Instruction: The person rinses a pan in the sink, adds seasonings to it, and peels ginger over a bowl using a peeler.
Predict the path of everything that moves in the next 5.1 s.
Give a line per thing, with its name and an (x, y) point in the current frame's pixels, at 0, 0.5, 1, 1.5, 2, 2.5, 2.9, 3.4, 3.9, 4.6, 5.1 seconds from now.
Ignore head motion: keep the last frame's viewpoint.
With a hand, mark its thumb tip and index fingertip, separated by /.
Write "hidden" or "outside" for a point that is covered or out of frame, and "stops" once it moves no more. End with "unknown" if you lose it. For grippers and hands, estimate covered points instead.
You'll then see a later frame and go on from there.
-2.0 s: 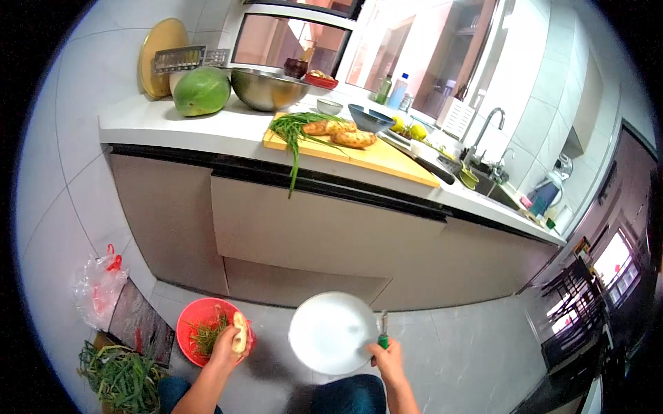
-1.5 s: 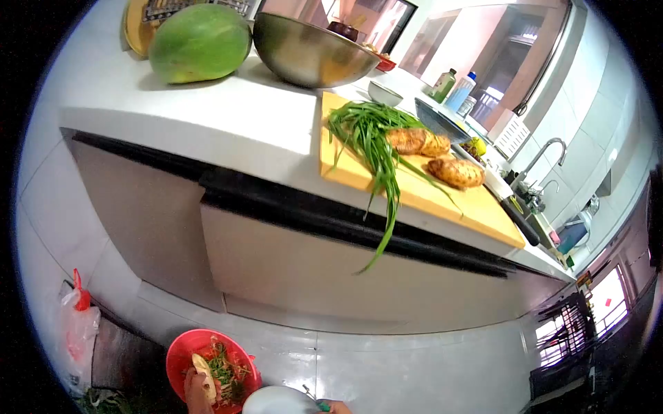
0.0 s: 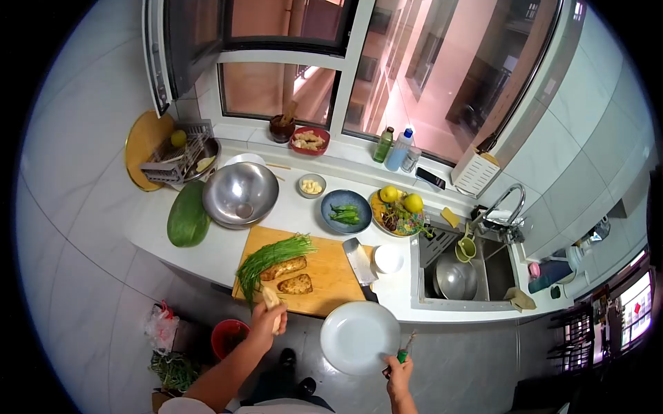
white plate: (359, 337) (404, 300) (416, 263) (418, 265) (416, 267) (413, 261) (410, 242) (378, 223) (358, 217) (361, 210) (361, 210)
green-handled peeler: (403, 353) (441, 319) (452, 273) (453, 276) (449, 278) (449, 270) (444, 249) (408, 222) (378, 220) (364, 220) (352, 235)
peeled ginger piece: (271, 304) (315, 218) (313, 222) (319, 225) (333, 269) stops
blue speckled pan: (345, 211) (345, 211) (345, 211) (345, 211) (345, 211) (345, 213) (343, 214) (337, 201) (332, 200) (344, 201) (347, 196)
green peppers: (345, 213) (345, 213) (345, 213) (345, 213) (345, 213) (345, 213) (343, 215) (337, 203) (328, 207) (334, 211) (359, 212)
left hand: (286, 304)/(282, 308) (325, 222)/(321, 222) (325, 221)/(320, 223) (329, 229)/(323, 229) (336, 277)/(326, 265) (334, 223)/(332, 225) (331, 232)/(331, 230) (322, 219)/(323, 217) (313, 215)/(312, 216) (337, 197)/(325, 194) (358, 186)/(335, 187)
right hand: (387, 356)/(393, 360) (425, 321)/(429, 322) (441, 276)/(444, 276) (441, 278)/(444, 278) (438, 280)/(441, 281) (437, 271)/(441, 272) (434, 252)/(437, 253) (399, 227)/(400, 227) (369, 224)/(370, 225) (356, 222)/(357, 221) (345, 227)/(344, 229)

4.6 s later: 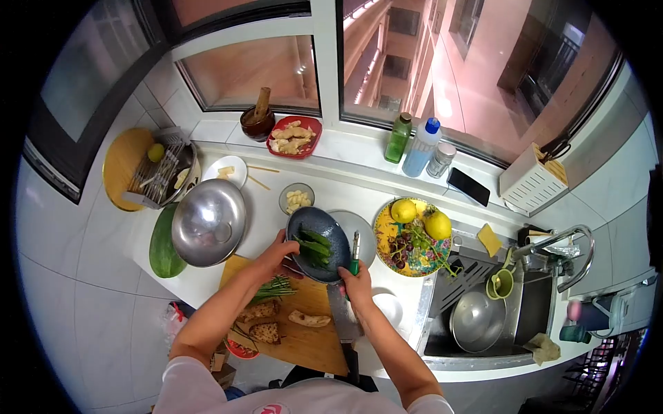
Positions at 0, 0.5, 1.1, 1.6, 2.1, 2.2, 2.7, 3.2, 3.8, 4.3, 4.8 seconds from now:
green-handled peeler: (354, 261) (337, 279) (369, 285) (494, 337) (536, 285) (541, 276) (542, 281) (543, 282) (542, 282) (542, 269) hidden
blue speckled pan: (318, 244) (323, 237) (327, 268) (443, 335) (510, 315) (524, 311) (524, 304) (525, 304) (520, 309) (521, 317) (461, 365)
green peppers: (314, 247) (352, 243) stops
left hand: (299, 248)/(295, 231) (331, 233)/(310, 220) (292, 288)/(291, 281) (407, 344)/(411, 336) (488, 329)/(483, 320) (504, 325)/(499, 319) (505, 320)/(502, 314) (509, 321)/(502, 311) (501, 324)/(501, 320) (500, 333)/(501, 325) (452, 402)/(455, 392)
right hand: (341, 265)/(347, 259) (328, 268)/(327, 270) (353, 291)/(355, 286) (486, 335)/(480, 334) (537, 274)/(540, 268) (538, 275)/(540, 270) (540, 282)/(542, 274) (540, 285)/(543, 275) (539, 286)/(542, 275) (538, 271)/(540, 261) (472, 349)/(466, 339)

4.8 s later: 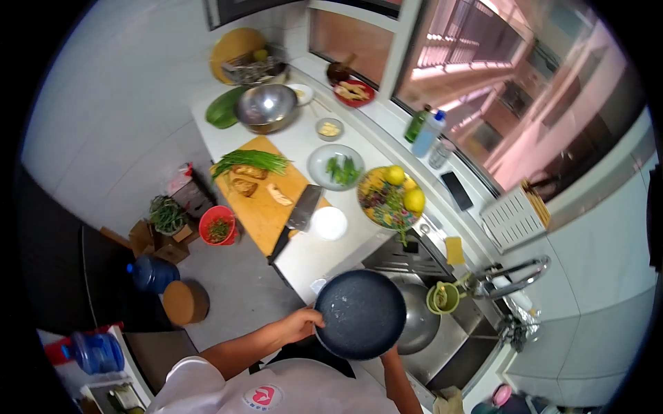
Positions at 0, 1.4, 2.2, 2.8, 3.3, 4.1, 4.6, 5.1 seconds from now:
blue speckled pan: (359, 314) (168, 412) outside outside outside hidden hidden hidden
left hand: (324, 322)/(334, 318) outside outside unknown
right hand: (380, 325)/(382, 314) (159, 389)/(166, 387) unknown

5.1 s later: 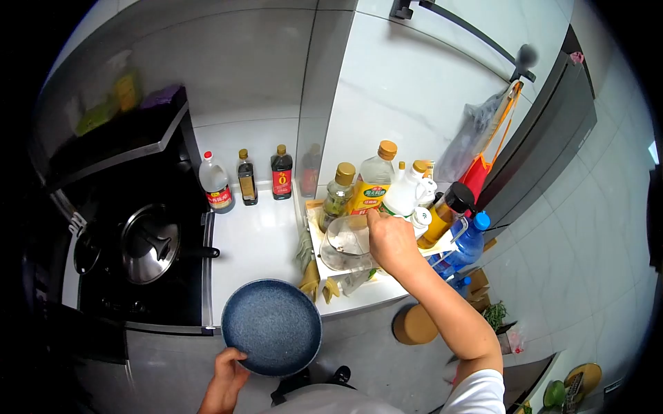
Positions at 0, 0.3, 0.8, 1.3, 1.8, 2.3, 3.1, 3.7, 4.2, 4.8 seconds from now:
blue speckled pan: (271, 327) (271, 328) (273, 325) (288, 312) (298, 305) (295, 305) (297, 303) (287, 315) (228, 346) (211, 357)
black jar lid: (275, 300) (275, 300) (275, 300) (275, 300) (275, 300) (275, 300) (275, 300) (275, 300) (275, 300) (280, 314)
small seasoning spoon: (350, 252) (348, 250) (358, 229) (359, 230) (358, 270) (355, 232) (363, 234) (369, 249) (350, 253) hidden
left hand: (242, 357)/(250, 334) (241, 358)/(250, 334) (243, 354)/(252, 332) (257, 339)/(266, 319) (266, 332)/(277, 315) (267, 335)/(271, 315) (268, 333)/(271, 309) (259, 343)/(265, 323) (206, 378)/(212, 357) (198, 390)/(199, 367)
right hand: (375, 230)/(375, 225) (366, 225)/(367, 222) (377, 223)/(381, 222) (390, 231)/(396, 231) (373, 273)/(375, 272) (368, 231)/(369, 228) (392, 231)/(396, 231) (395, 241)/(397, 240) (297, 333)/(292, 323) (292, 326)/(287, 319)

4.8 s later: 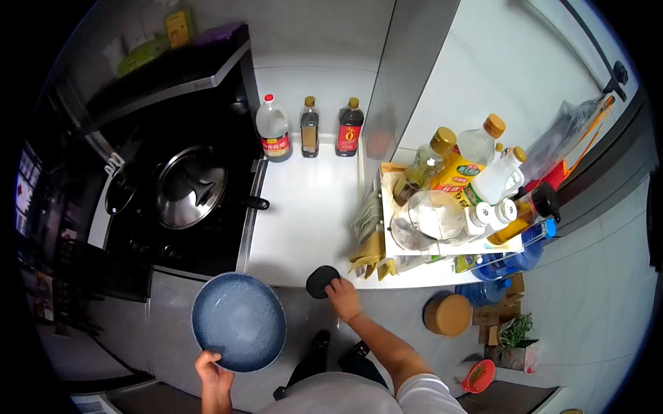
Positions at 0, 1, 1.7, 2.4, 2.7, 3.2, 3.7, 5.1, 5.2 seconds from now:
blue speckled pan: (238, 322) (288, 297) (345, 333) outside outside outside outside outside outside
black jar lid: (322, 282) (451, 220) (460, 231) hidden hidden hidden hidden hidden hidden
left hand: (216, 357)/(222, 331) (247, 325)/(263, 297) (307, 357)/(313, 323) outside outside outside outside outside outside
right hand: (332, 296)/(329, 288) (469, 242)/(464, 241) (438, 368)/(436, 365) outside outside outside outside outside outside

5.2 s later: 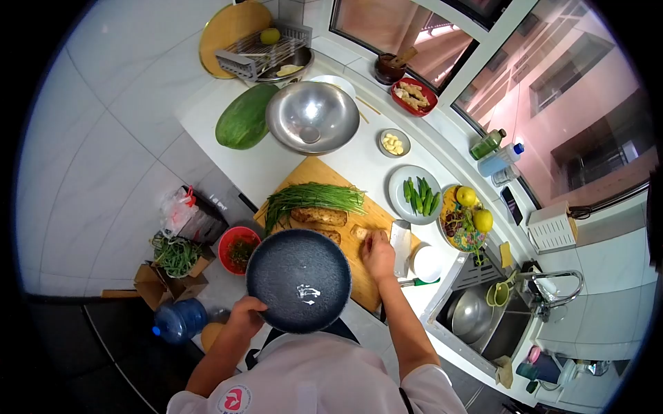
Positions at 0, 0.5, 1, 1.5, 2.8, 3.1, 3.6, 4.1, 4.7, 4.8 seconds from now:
peeled ginger piece: (362, 235) (361, 231) (347, 251) (294, 283) (391, 310) (458, 317) (502, 317) (516, 308) (508, 306) (510, 307)
blue speckled pan: (298, 280) (293, 280) (291, 279) (302, 280) (399, 309) (463, 317) (507, 316) (522, 309) (514, 305) (516, 305)
left hand: (261, 306)/(267, 297) (256, 303)/(266, 289) (260, 304)/(268, 290) (271, 307)/(278, 285) (360, 317)/(372, 300) (443, 324)/(443, 311) (494, 315)/(495, 305) (512, 307)/(511, 300) (502, 303)/(502, 293) (505, 304)/(505, 293)
right hand: (368, 241)/(371, 238) (371, 236)/(367, 222) (340, 265)/(334, 247) (316, 292)/(306, 275) (486, 321)/(479, 315) (526, 310)/(528, 307) (530, 295)/(530, 293) stops

